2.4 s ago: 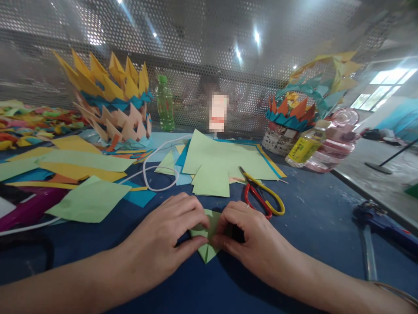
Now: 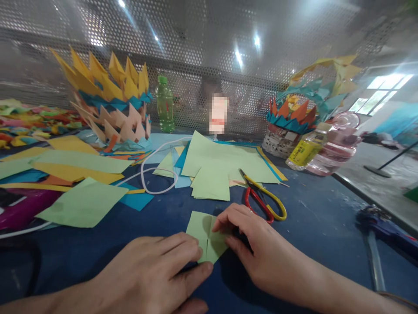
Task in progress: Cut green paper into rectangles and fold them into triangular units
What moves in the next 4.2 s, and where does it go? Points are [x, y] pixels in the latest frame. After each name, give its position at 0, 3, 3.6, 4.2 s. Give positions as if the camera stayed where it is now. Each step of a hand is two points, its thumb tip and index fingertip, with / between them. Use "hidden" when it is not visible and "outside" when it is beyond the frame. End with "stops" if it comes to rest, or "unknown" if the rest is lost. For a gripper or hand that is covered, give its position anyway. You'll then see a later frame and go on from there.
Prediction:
left hand: [207, 293]/[211, 272] [198, 285]/[207, 270] [197, 282]/[208, 272] [204, 287]/[212, 270]
right hand: [235, 240]/[218, 237] [228, 271]/[211, 278] [211, 249]/[217, 247] [211, 246]/[219, 252]

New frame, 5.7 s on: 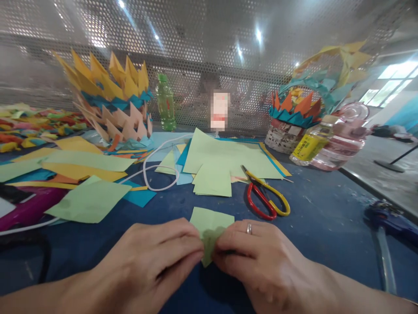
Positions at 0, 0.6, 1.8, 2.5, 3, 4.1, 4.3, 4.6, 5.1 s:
small folded light green paper: [210, 231] [211, 233] [214, 227] [207, 229] [210, 229] [213, 230] [212, 228] [207, 253] [206, 251]
left hand: [196, 248]/[206, 260] [197, 235]/[200, 242] [197, 235]/[205, 239] [187, 217]/[193, 212] [184, 266]/[201, 280] [168, 272]/[215, 264] [190, 280]/[218, 277] [172, 245]/[204, 257] [189, 250]/[200, 271]
right hand: [232, 259]/[213, 275] [237, 270]/[210, 282] [226, 271]/[204, 271] [217, 270]/[207, 271] [219, 267]/[216, 274] [244, 221]/[221, 216] [237, 219]/[223, 228] [224, 253]/[215, 265] [218, 255]/[216, 267]

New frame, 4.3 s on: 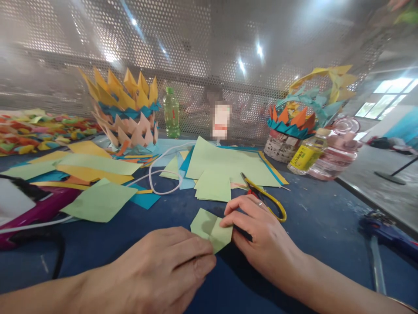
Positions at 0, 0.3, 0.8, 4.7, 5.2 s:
small folded light green paper: [213, 229] [208, 251] [207, 249] hidden hidden
left hand: [193, 274]/[217, 273] [177, 241]/[205, 255] [192, 247]/[201, 268] unknown
right hand: [235, 222]/[223, 230] [223, 252]/[215, 263] [218, 253]/[216, 265] [250, 118]/[248, 128] outside

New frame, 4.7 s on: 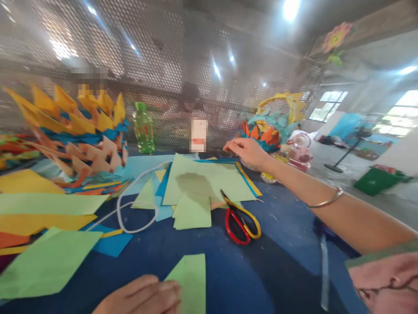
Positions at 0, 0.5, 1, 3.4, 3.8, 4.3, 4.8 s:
small folded light green paper: hidden hidden [198, 305] [183, 300] stops
right hand: [226, 143]/[225, 151] [384, 197]/[365, 208] [296, 237]/[282, 233] [199, 303]/[206, 309] [191, 313]/outside [195, 303]/[207, 310] [193, 305]/[207, 309]

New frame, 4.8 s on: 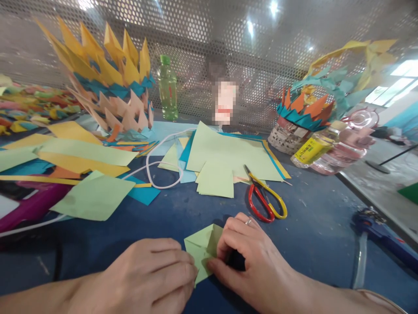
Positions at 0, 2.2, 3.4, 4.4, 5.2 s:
small folded light green paper: [203, 252] [206, 248] [206, 256] [211, 236] [216, 236]
left hand: [186, 300]/[196, 290] outside/[209, 282] [191, 247]/[209, 226] [198, 215]/[195, 228] [205, 224]/[203, 228]
right hand: [212, 258]/[226, 264] [212, 263]/[226, 257] [228, 242]/[218, 219] [221, 242]/[218, 240] [225, 244]/[221, 246]

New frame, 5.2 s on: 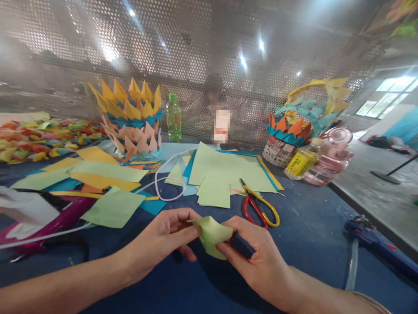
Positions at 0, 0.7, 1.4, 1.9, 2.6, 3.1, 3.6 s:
small folded light green paper: [213, 235] [209, 256] [207, 253] [206, 242] [205, 247] [204, 244] [205, 248]
left hand: [204, 225]/[203, 231] [186, 231]/[198, 246] [179, 250]/[201, 257] [194, 255]/[195, 266] [184, 246]/[200, 247] [197, 259]/[206, 264] unknown
right hand: [220, 242]/[217, 244] [231, 235]/[217, 242] [226, 248]/[204, 248] [216, 251]/[219, 255] [217, 245]/[213, 224] [213, 247]/[212, 220] [220, 237]/[212, 219]

